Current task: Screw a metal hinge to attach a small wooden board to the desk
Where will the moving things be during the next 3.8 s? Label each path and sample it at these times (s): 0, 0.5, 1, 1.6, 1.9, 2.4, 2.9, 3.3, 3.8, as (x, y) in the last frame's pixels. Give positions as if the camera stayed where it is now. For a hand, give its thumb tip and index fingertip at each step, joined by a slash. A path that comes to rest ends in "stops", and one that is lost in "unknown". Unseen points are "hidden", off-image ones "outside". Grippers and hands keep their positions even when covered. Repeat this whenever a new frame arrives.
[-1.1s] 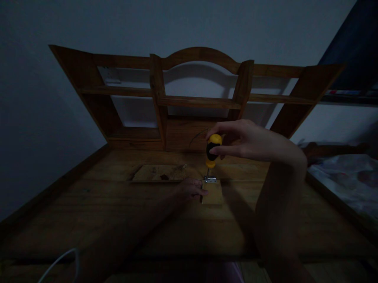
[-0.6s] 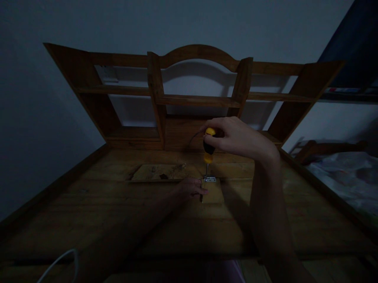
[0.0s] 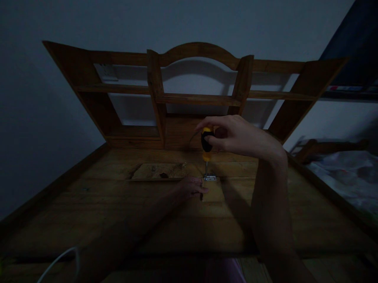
right hand: (207, 139)/(197, 135) (200, 139)/(199, 138) (203, 139)/(196, 134) (201, 136)/(202, 135) (203, 137)/(198, 134) (197, 133)/(205, 134) (211, 136)/(199, 129) (200, 135)/(208, 133) (196, 136)/(206, 135)

